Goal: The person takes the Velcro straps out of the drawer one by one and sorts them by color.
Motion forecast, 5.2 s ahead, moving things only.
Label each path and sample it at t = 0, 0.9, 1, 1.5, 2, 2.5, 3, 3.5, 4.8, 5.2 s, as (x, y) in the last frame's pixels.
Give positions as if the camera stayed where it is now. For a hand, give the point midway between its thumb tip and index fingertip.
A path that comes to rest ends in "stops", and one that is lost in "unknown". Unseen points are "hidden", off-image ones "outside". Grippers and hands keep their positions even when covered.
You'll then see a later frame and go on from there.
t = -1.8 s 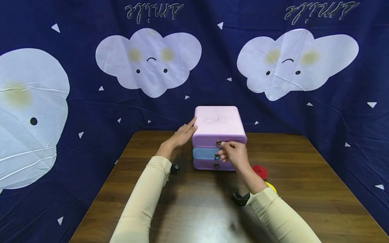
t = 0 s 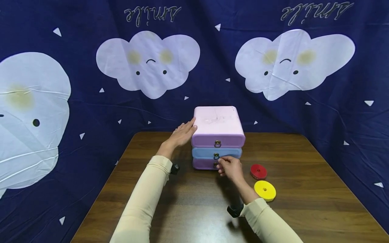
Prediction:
blue plastic drawer: (216, 153) (215, 153) (216, 153) (216, 154) (217, 157) (217, 160) (217, 163) (217, 165) (218, 170) (218, 170)
right hand: (219, 159) (215, 162) (215, 162) (215, 163) (215, 167) (216, 172) (216, 178) (216, 181) (219, 191) (218, 192)

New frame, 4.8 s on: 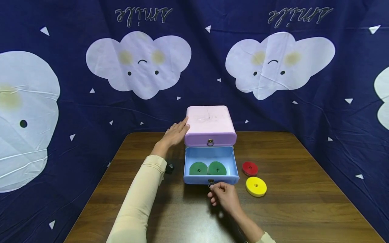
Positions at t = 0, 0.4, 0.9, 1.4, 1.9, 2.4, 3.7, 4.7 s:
green Velcro strap roll: (217, 169) (217, 169) (217, 169) (217, 169) (217, 169) (217, 169) (227, 165) (233, 164)
right hand: (212, 188) (211, 189) (213, 182) (220, 160) (221, 156) (217, 161) (216, 172) (219, 171)

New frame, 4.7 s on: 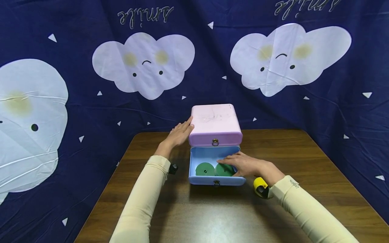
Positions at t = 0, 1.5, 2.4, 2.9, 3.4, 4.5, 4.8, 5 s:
green Velcro strap roll: (224, 170) (248, 156) (270, 193) (271, 206) (271, 209) (264, 214) stops
right hand: (224, 172) (250, 156) (273, 192) (273, 207) (274, 210) (254, 177) (235, 166) (224, 163)

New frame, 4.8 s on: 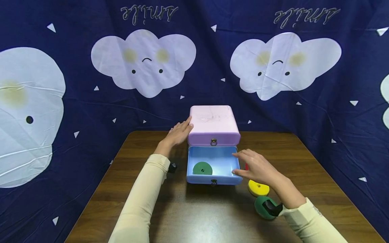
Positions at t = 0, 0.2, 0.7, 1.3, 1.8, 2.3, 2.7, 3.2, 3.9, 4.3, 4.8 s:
green Velcro strap roll: (202, 169) (202, 169) (202, 169) (202, 169) (203, 169) (202, 170) (202, 170) (204, 168) (211, 163) (223, 158) (254, 165)
right hand: (233, 165) (223, 162) (209, 164) (204, 169) (202, 170) (201, 170) (201, 170) (203, 168) (211, 163) (224, 159) (256, 165)

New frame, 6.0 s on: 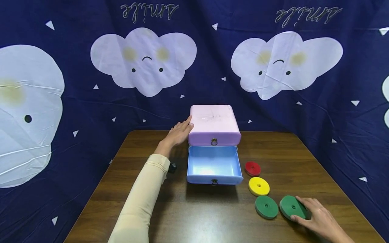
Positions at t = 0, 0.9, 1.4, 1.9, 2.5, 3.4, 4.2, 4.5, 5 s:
blue plastic drawer: (215, 167) (215, 167) (215, 167) (215, 167) (215, 167) (215, 167) (216, 165) (215, 162) (214, 158)
right hand: (295, 209) (292, 210) (282, 193) (252, 182) (223, 186) (215, 190) (215, 182) (215, 178) (214, 169)

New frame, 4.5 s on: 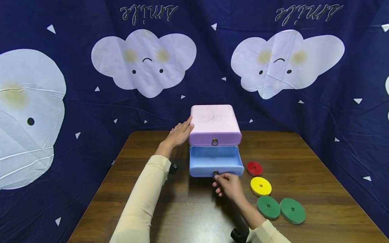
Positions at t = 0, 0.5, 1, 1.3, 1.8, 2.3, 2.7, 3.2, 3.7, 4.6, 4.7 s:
blue plastic drawer: (216, 163) (215, 158) (215, 156) (214, 154) (214, 152) stops
right hand: (216, 178) (214, 169) (214, 164) (213, 161) (212, 158) (213, 157) (215, 156) (224, 155) (224, 163) (214, 168) (213, 168)

